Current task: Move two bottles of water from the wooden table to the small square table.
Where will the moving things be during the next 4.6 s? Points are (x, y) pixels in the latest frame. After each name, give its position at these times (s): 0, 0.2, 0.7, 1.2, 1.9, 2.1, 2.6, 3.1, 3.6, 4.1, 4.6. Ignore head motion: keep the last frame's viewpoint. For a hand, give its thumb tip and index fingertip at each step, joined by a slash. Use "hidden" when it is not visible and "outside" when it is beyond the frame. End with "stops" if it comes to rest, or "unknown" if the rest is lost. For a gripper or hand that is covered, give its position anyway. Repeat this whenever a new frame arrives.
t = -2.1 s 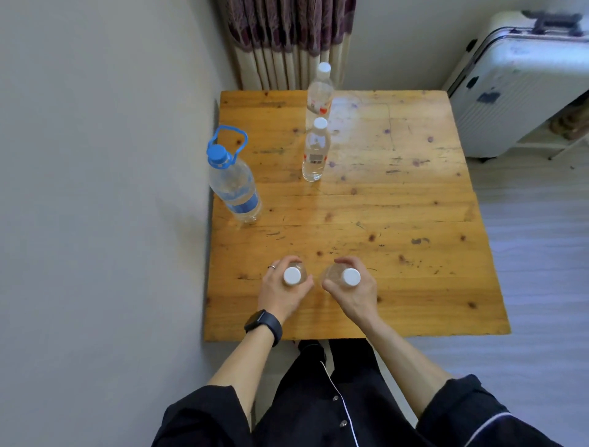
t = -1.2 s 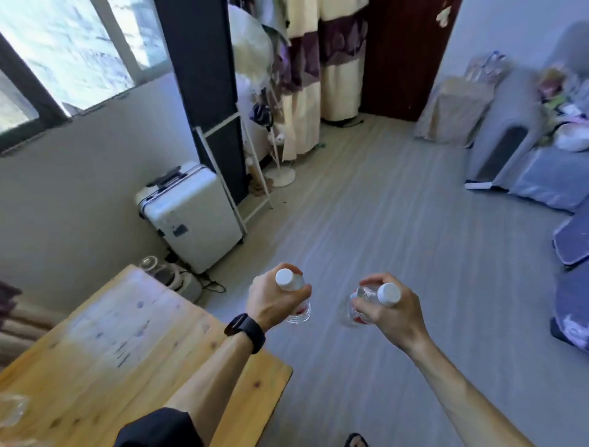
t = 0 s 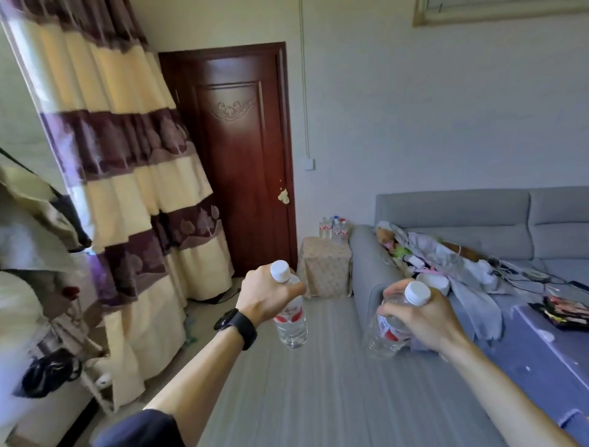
small white-capped water bottle: (288, 309) (313, 263) (302, 209) (301, 200) (308, 206) (309, 210) (312, 225) (316, 234) (315, 234) (319, 230) (322, 225)
small white-capped water bottle: (396, 322) (388, 262) (345, 206) (336, 197) (331, 199) (330, 206) (329, 224) (330, 233) (330, 233) (329, 227) (327, 222)
left hand: (302, 286)/(293, 288) (323, 243)/(316, 249) (309, 198)/(306, 199) (307, 191)/(304, 194) (312, 201)/(311, 201) (313, 206)/(312, 207) (317, 220)/(314, 222) (320, 230)/(318, 231) (316, 231)/(315, 231) (320, 226)/(317, 227) (323, 222)/(321, 222)
right hand: (378, 310)/(385, 299) (374, 255)/(379, 244) (338, 201)/(340, 198) (331, 194)/(333, 189) (326, 197)/(328, 197) (325, 204)/(327, 203) (324, 220)/(326, 221) (324, 229)/(328, 231) (330, 231)/(330, 230) (330, 223)/(330, 223) (329, 219)/(329, 219)

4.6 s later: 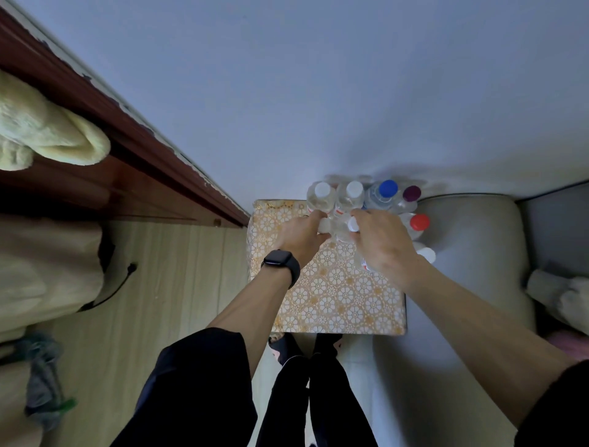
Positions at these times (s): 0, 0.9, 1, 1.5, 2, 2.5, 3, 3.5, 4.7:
left hand: (329, 231)/(321, 217) (310, 258)/(304, 227) (307, 274)/(299, 243) (149, 380)/(147, 337) outside unknown
right hand: (360, 228)/(357, 219) (368, 262)/(369, 246) (382, 296)/(380, 278) (257, 381)/(259, 350) outside unknown

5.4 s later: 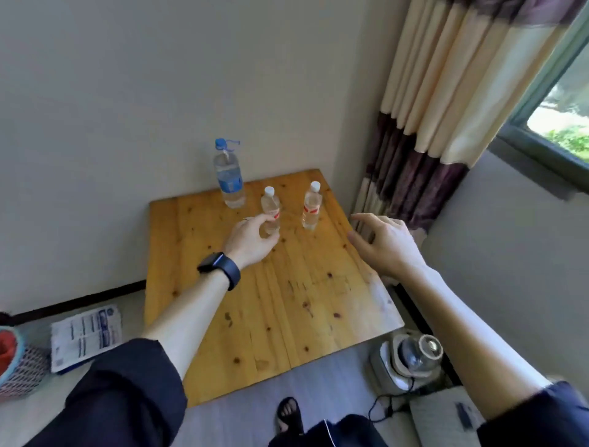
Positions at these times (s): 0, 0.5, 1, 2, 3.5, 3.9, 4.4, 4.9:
small white-capped water bottle: (271, 210) (271, 210) (271, 210) (281, 272) (454, 429) outside hidden hidden
small white-capped water bottle: (312, 206) (312, 206) (312, 205) (316, 270) outside hidden hidden hidden
left hand: (278, 231)/(275, 219) (281, 199)/(264, 188) (282, 194)/(273, 192) (289, 259)/(282, 250) outside/(485, 435) outside unknown
right hand: (348, 230)/(355, 214) (326, 191)/(333, 180) (306, 191)/(313, 193) (310, 262)/(312, 251) outside unknown

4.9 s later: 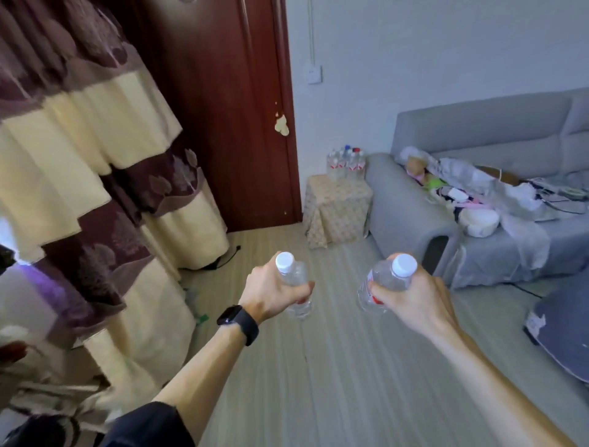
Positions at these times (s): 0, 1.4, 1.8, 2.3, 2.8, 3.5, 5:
small white-capped water bottle: (294, 285) (329, 136) (332, 138) (333, 153) (336, 163) (336, 167) (335, 155)
small white-capped water bottle: (387, 283) (367, 133) (359, 132) (350, 146) (348, 163) (349, 166) (342, 151)
left hand: (308, 285)/(288, 279) (337, 131)/(329, 133) (339, 135)/(331, 137) (340, 152)/(333, 152) (343, 162)/(337, 161) (337, 169)/(334, 166) (334, 156)/(332, 154)
right hand: (369, 284)/(390, 270) (362, 131)/(368, 132) (354, 130)/(360, 131) (345, 147)/(350, 146) (343, 164)/(348, 163) (347, 168)/(349, 165) (346, 152)/(345, 149)

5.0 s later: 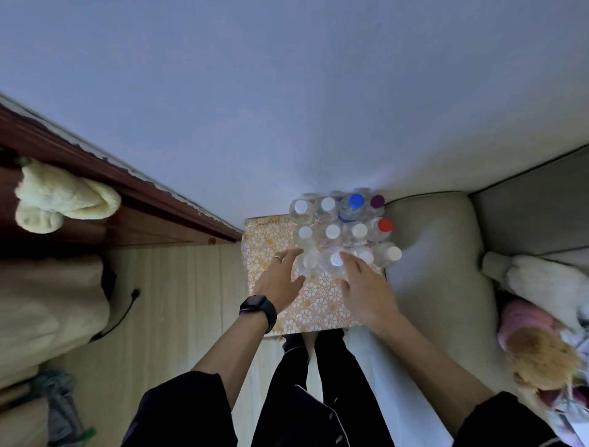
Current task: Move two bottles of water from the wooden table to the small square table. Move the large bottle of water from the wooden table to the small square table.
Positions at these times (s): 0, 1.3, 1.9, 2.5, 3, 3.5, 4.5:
left hand: (303, 274)/(300, 248) outside unknown
right hand: (344, 279)/(343, 251) outside unknown

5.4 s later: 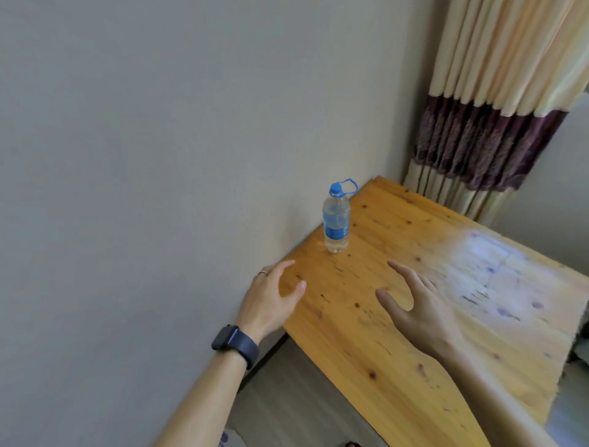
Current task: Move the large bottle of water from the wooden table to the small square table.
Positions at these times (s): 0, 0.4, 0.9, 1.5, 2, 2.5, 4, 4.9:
large water bottle with blue cap and handle: (336, 219) (336, 219) (338, 222) (332, 221) (335, 249) (385, 308) hidden hidden
left hand: (303, 280)/(294, 259) (329, 213)/(322, 187) (348, 203)/(359, 192) (343, 189)/(339, 185) (343, 217)/(328, 199) (391, 273)/(382, 252) unknown
right hand: (380, 291)/(389, 260) (353, 237)/(374, 217) (332, 221)/(360, 215) (321, 218)/(343, 208) (325, 257)/(350, 240) (362, 320)/(399, 312) unknown

